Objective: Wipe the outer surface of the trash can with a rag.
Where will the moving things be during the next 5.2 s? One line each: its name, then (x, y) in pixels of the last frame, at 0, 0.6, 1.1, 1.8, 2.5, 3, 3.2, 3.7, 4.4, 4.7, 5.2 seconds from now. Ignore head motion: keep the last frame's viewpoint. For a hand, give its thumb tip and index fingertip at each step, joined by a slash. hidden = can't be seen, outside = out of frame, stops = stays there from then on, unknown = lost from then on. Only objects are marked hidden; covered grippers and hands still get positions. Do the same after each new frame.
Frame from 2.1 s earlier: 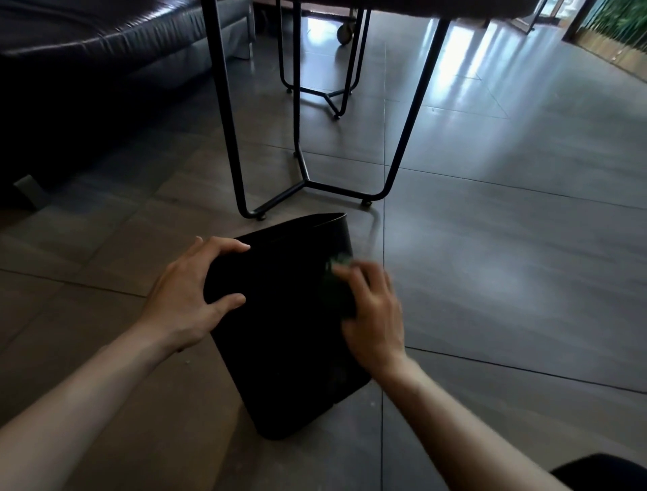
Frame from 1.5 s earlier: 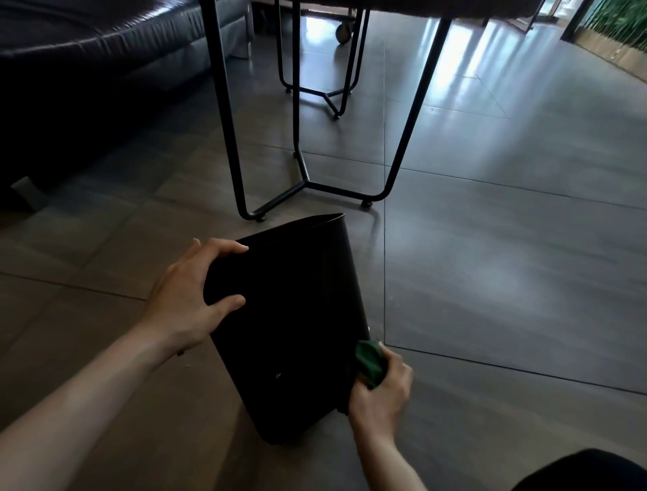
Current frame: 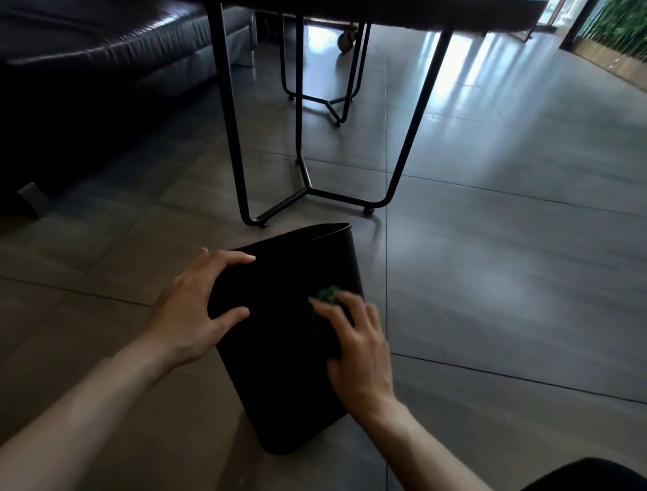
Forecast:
black trash can: (290, 337) (276, 355) (263, 368) (308, 376) (297, 365) (294, 372) (299, 374) (295, 367) (305, 379) stops
green rag: (327, 312) (408, 252) (375, 305) (351, 248) (324, 398) (310, 307) (330, 437) (311, 358) (302, 433) (314, 299) (316, 377)
left hand: (247, 314)/(252, 260) (193, 344)/(211, 292) (179, 328)/(195, 264) (280, 300)/(287, 245) (261, 294)/(272, 245) (258, 294)/(271, 245) (261, 297)/(274, 248) (256, 292)/(267, 245) (266, 304)/(280, 254) stops
right hand: (331, 349)/(313, 303) (402, 255)/(365, 214) (345, 305)/(335, 282) (330, 270)/(339, 205) (311, 457)/(276, 442) (303, 343)/(288, 294) outside/(285, 482) (282, 420)/(248, 393) (292, 482)/(252, 478) (307, 338)/(284, 303) (305, 416)/(271, 409)

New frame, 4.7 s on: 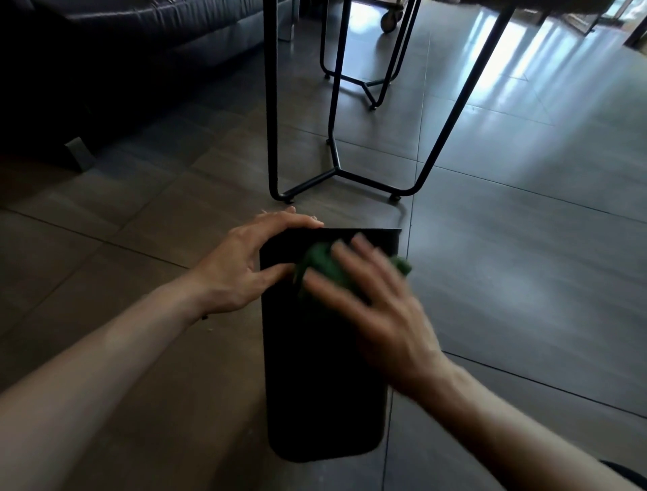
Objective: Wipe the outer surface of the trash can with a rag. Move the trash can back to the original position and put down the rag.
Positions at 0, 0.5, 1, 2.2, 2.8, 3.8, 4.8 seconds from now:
black trash can: (327, 344) (328, 344) (332, 343) (328, 338) (327, 340) (288, 338) (337, 262)
green rag: (344, 268) (337, 343) (337, 392) (351, 324) (378, 287) (421, 272) (417, 265)
left hand: (295, 269)/(315, 225) (299, 270)/(320, 223) (302, 273)/(322, 224) (308, 300)/(316, 218) (308, 302)/(317, 220) (223, 312)/(242, 243) (300, 267)/(282, 242)
right hand: (333, 305)/(316, 268) (323, 376)/(293, 364) (327, 433)/(294, 428) (348, 356)/(322, 340) (392, 309)/(369, 292) (400, 271)/(395, 243) (397, 268)/(409, 254)

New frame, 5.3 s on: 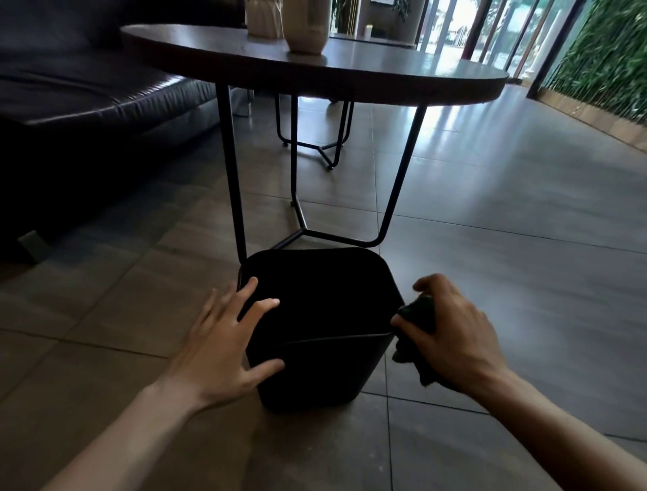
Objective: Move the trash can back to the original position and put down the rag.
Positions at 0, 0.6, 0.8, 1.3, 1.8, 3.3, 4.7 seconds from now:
green rag: (416, 334) (336, 297) (337, 284) (307, 257) (308, 252) outside (425, 34)
left hand: (284, 363)/(281, 298) (332, 328)/(332, 266) (295, 317)/(321, 271) (246, 259)/(275, 246) (211, 278)/(265, 244) outside (419, 30)/(408, 19)
right hand: (391, 317)/(414, 288) (345, 308)/(336, 273) (368, 289)/(349, 269) (346, 272)/(340, 255) (373, 277)/(353, 242) outside (450, 49)/(426, 42)

